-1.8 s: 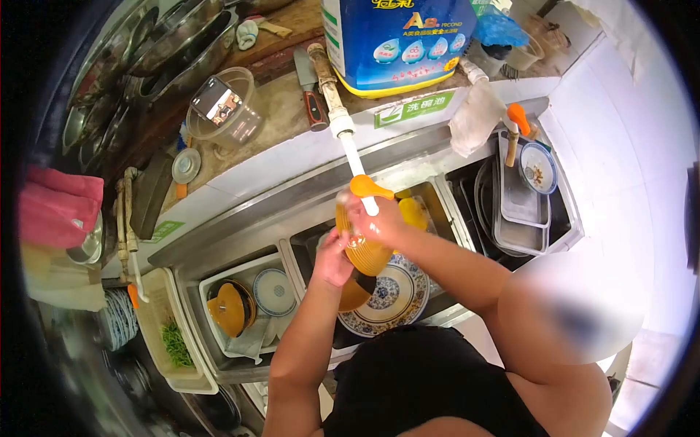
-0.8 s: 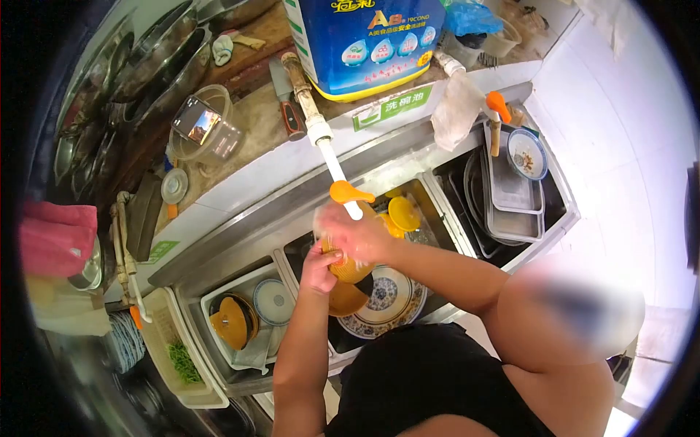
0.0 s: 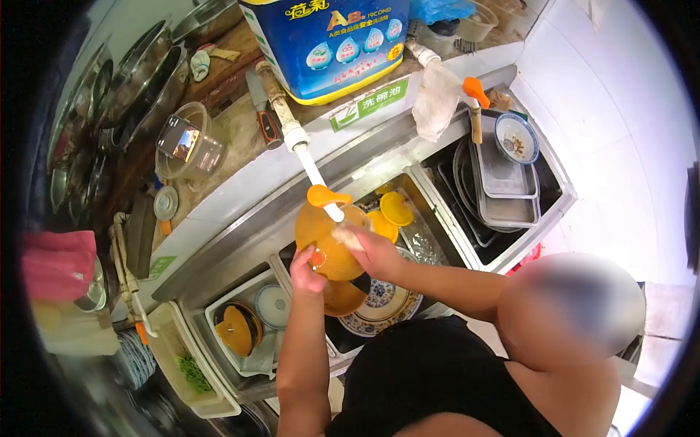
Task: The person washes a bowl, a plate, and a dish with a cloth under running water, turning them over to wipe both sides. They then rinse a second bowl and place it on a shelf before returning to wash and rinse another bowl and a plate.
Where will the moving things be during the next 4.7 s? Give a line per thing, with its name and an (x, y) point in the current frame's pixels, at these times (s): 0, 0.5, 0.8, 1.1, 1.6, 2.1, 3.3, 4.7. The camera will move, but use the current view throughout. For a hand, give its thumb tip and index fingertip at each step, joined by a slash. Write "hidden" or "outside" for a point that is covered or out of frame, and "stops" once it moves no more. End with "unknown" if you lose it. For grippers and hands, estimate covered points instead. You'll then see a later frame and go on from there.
yellow and black bowl: (332, 239) (348, 246) (347, 233) (344, 223) (333, 230) (336, 212) (352, 220) (237, 328)
whitish dishcloth: (347, 236) (399, 242) (376, 231) (370, 218) (358, 245) (342, 252) (350, 254) (427, 265)
left hand: (311, 248)/(312, 230) (299, 247)/(315, 236) (312, 210)/(327, 209) (358, 216)/(339, 202) (311, 240)/(323, 232) (323, 250)/(311, 226) (339, 254)/(323, 230) (249, 343)/(255, 343)
right hand: (353, 246)/(345, 231) (383, 234)/(369, 229) (366, 247)/(355, 234) (361, 235)/(357, 225) (373, 257)/(352, 254) (356, 270)/(335, 260) (363, 266)/(344, 255) (434, 268)/(427, 262)

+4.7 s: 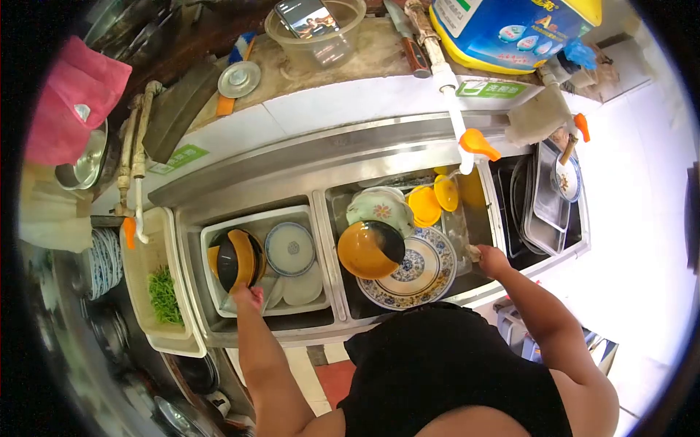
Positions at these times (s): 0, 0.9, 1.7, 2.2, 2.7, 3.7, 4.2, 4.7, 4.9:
yellow and black bowl: (371, 249) (371, 250) (443, 212) (437, 196) (439, 205) (442, 212) (443, 190) (430, 181) (422, 191)
whitish dishcloth: (472, 253) (454, 257) (486, 238) (442, 192) (422, 211) (457, 164) (420, 232) (414, 225) (441, 217)
left hand: (243, 281)/(251, 283) (374, 266)/(377, 270) (426, 241)/(424, 233) (426, 221)/(416, 183) (425, 230)/(420, 198) (445, 238)/(428, 202) (409, 216)/(430, 203) (413, 193)/(409, 179) (405, 189)/(412, 181)
right hand: (479, 258)/(473, 251) (456, 265)/(455, 256) (477, 223)/(471, 214) (444, 207)/(443, 186) (429, 221)/(421, 208) (444, 153)/(447, 159) (430, 254)/(419, 230) (423, 233)/(413, 207) (446, 231)/(433, 217)

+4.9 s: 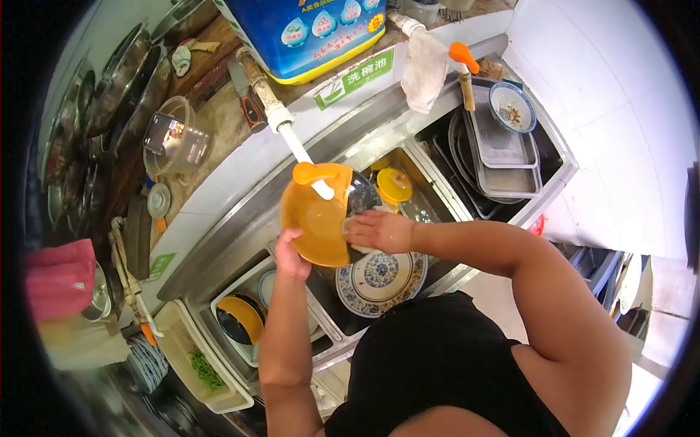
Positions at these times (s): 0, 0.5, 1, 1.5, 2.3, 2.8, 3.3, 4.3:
yellow and black bowl: (330, 215) (331, 199) (347, 209) (350, 218) (360, 216) (349, 227) (351, 226) (346, 234)
whitish dishcloth: (355, 233) (345, 244) (350, 249) (377, 233) (389, 217) (329, 196) (327, 194) (321, 207)
left hand: (300, 230)/(311, 215) (315, 234)/(307, 215) (324, 237)/(322, 222) (323, 223)/(325, 212) (330, 185)/(334, 187) (341, 241)/(345, 220) (331, 222)/(341, 211) (335, 230)/(339, 215)
right hand: (367, 242)/(346, 237) (355, 246)/(337, 238) (363, 256)/(346, 242) (382, 242)/(364, 235) (373, 228)/(366, 217) (321, 205)/(317, 190) (322, 193)/(321, 181) (321, 213)/(314, 199)

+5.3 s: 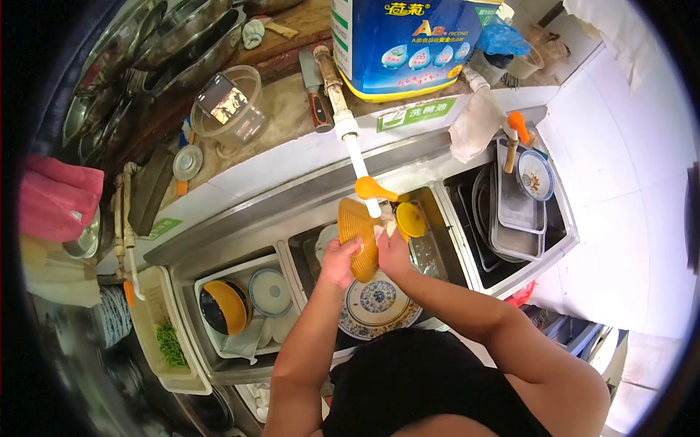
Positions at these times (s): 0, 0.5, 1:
whitish dishcloth: (386, 224) (396, 246) (420, 251)
left hand: (360, 241)/(362, 232) (339, 236)/(343, 227) (325, 229)/(341, 225)
right hand: (384, 229)/(388, 217) (395, 250)/(394, 246) (403, 243)/(392, 228)

